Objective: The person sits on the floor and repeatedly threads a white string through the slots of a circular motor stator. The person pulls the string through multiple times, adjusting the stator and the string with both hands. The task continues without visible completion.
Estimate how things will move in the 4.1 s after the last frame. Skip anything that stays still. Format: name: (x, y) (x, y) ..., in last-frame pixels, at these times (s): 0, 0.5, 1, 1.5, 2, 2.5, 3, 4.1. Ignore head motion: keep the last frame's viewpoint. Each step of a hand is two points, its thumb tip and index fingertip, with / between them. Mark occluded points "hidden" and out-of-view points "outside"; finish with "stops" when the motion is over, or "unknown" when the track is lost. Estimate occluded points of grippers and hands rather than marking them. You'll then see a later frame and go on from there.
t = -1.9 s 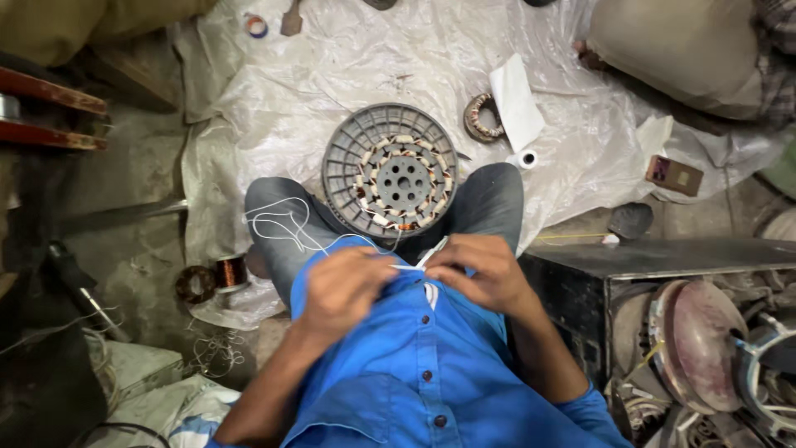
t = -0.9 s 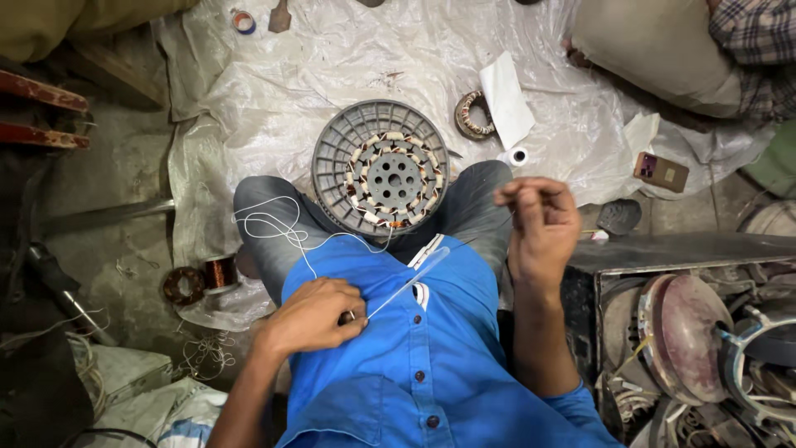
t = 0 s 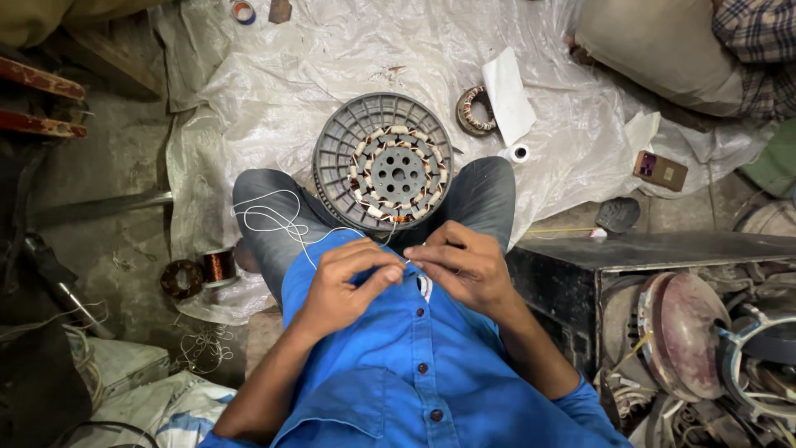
white string: (305, 246) (299, 243) (296, 237) (295, 238) (295, 239) (297, 243) (328, 260) (376, 235)
left hand: (401, 275)/(401, 268) (380, 253)/(385, 252) (380, 241)/(369, 232) (384, 239)/(378, 233) (390, 241)/(386, 228) (396, 255)/(394, 244) (419, 303)/(432, 286) (383, 251)/(399, 252)
right hand: (419, 267)/(412, 253) (430, 262)/(432, 245) (440, 224)/(445, 217) (432, 210)/(437, 207) (413, 196)/(416, 192) (406, 242)/(414, 223) (436, 274)/(427, 262) (511, 214)/(501, 213)

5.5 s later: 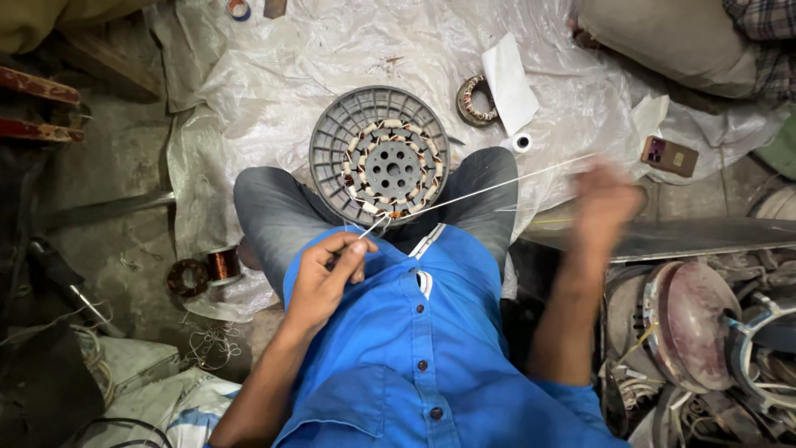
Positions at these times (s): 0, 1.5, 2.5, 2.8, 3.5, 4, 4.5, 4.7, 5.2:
white string: (435, 207) (391, 201) (382, 191) (380, 189) (387, 197) (407, 217) (456, 203) (418, 244) (391, 252)
left hand: (361, 247)/(375, 253) (361, 180)/(354, 159) (383, 227)/(383, 214) stops
right hand: (587, 171)/(580, 174) (400, 230)/(402, 223) (393, 212)/(393, 201) (389, 203)/(391, 193) (426, 199)/(435, 193) (486, 229)/(486, 225) (439, 230)/(450, 200) (413, 250)/(406, 239) (395, 273)/(382, 258)

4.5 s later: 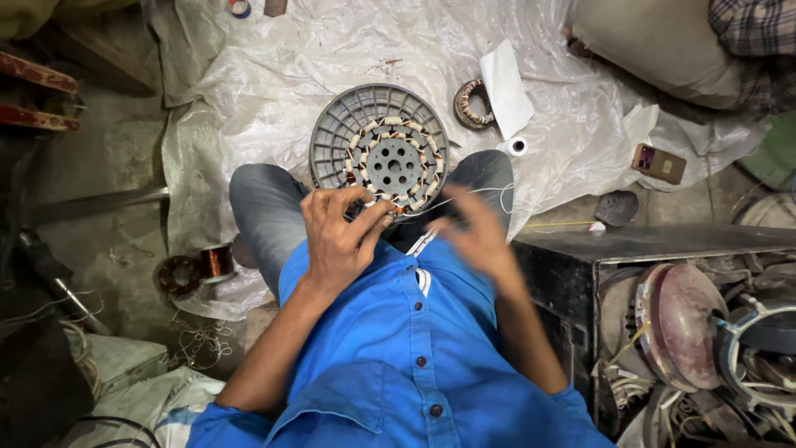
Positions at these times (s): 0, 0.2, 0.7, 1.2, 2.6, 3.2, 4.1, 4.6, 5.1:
white string: (454, 199) (417, 240) (390, 247) (384, 249) (384, 258) (379, 229) (330, 223) (347, 225) (299, 229)
left hand: (389, 221)/(386, 206) (388, 220)/(386, 205) (386, 221)/(384, 207) (376, 231)/(386, 214) (351, 279)/(343, 256) (273, 259)/(274, 256) (320, 246)/(298, 219) (259, 228)/(276, 231) (427, 269)/(420, 244)
right hand: (436, 226)/(448, 197) (411, 246)/(404, 235) (394, 268)/(381, 252) (390, 274)/(380, 258) (460, 237)/(464, 231) (502, 200)/(505, 193) (441, 249)/(443, 237) (463, 231)/(466, 219) (433, 254)/(436, 244)

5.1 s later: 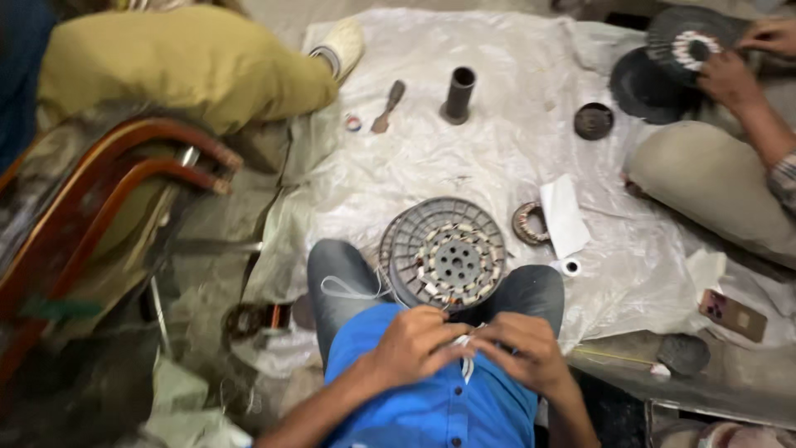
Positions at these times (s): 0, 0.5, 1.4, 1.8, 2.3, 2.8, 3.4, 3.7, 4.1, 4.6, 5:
white string: (367, 295) (403, 302) (400, 326) (366, 303) (392, 325) (401, 360) (397, 312) (375, 297) (382, 297) (390, 299) (434, 337)
left hand: (468, 354)/(465, 330) (374, 295)/(376, 302) (384, 330)/(380, 330) (451, 370)/(447, 337) (322, 329)/(327, 341) (327, 395)/(329, 393) (405, 325)/(401, 310) (448, 335)/(451, 301) (447, 335)/(449, 322) (434, 364)/(438, 351) (431, 322)/(427, 309)
right hand: (476, 343)/(479, 334) (531, 320)/(532, 309) (502, 330)/(504, 318) (464, 348)/(467, 336) (510, 316)/(511, 302) (553, 279)/(556, 272) (552, 295)/(554, 289) (465, 341)/(466, 330) (470, 342)/(466, 334) (547, 294)/(555, 281) (477, 320)/(478, 310)

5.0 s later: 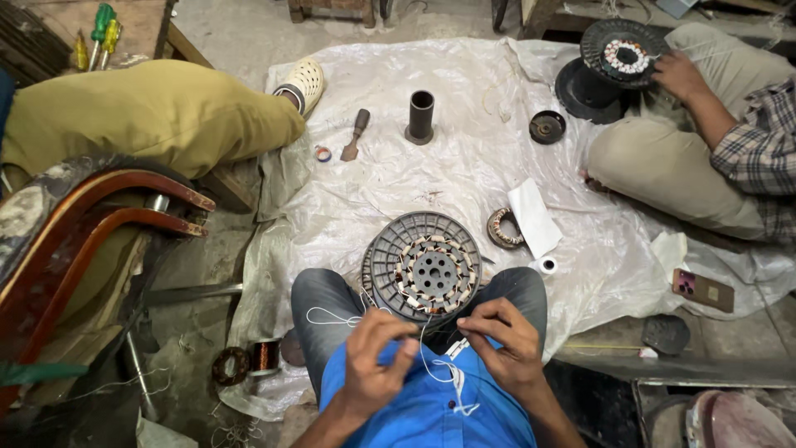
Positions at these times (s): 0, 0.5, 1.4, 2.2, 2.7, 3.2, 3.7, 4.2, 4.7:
white string: (423, 355) (389, 332) (368, 320) (414, 324) (423, 341) (388, 314) (388, 317) (409, 334) (404, 331)
left hand: (417, 340)/(410, 329) (438, 360)/(436, 361) (409, 331)/(417, 337) (429, 317)/(426, 306) (429, 326)/(421, 322) (432, 334)/(424, 336) (438, 332)/(419, 332) (418, 338)/(411, 338) (435, 338)/(435, 328)
right hand: (464, 331)/(462, 320) (456, 350)/(455, 337) (458, 335)/(463, 330) (466, 297)/(469, 294) (463, 294)/(467, 292) (468, 293)/(472, 291) (455, 293)/(457, 288) (443, 293)/(445, 284) (442, 305)/(444, 286)

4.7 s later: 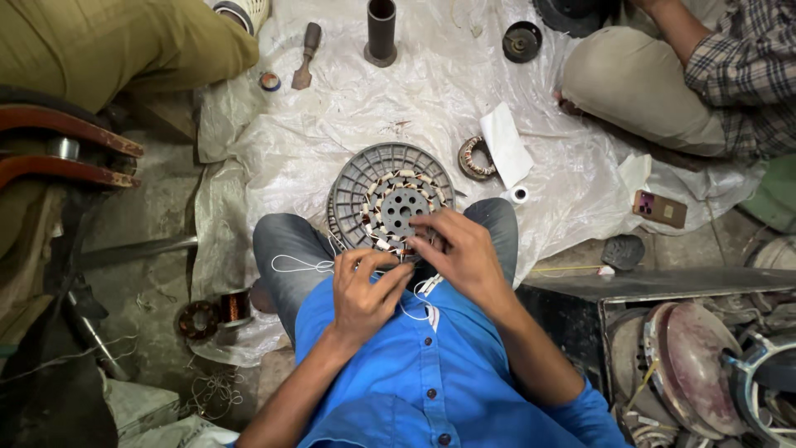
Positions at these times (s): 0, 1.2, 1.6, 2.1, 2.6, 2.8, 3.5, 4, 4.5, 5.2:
white string: (373, 271) (406, 284) (403, 257) (400, 269) (420, 255) (430, 249) (400, 256) (399, 254) (435, 248) (440, 246)
left hand: (407, 276)/(406, 267) (452, 369)/(466, 358) (392, 308)/(415, 298) (396, 303)/(411, 306) (370, 287)/(387, 291) (341, 293)/(364, 289) (331, 313)/(363, 300) (349, 321)/(380, 309) (347, 310)/(376, 300) (358, 300)/(381, 284)
right hand: (414, 242)/(415, 221) (422, 270)/(414, 267) (578, 220)/(574, 223) (424, 289)/(421, 274) (534, 235)/(526, 231) (599, 222)/(587, 222) (465, 262)/(461, 258) (488, 256)/(502, 219) (637, 210)/(639, 209) (557, 233)/(545, 232)

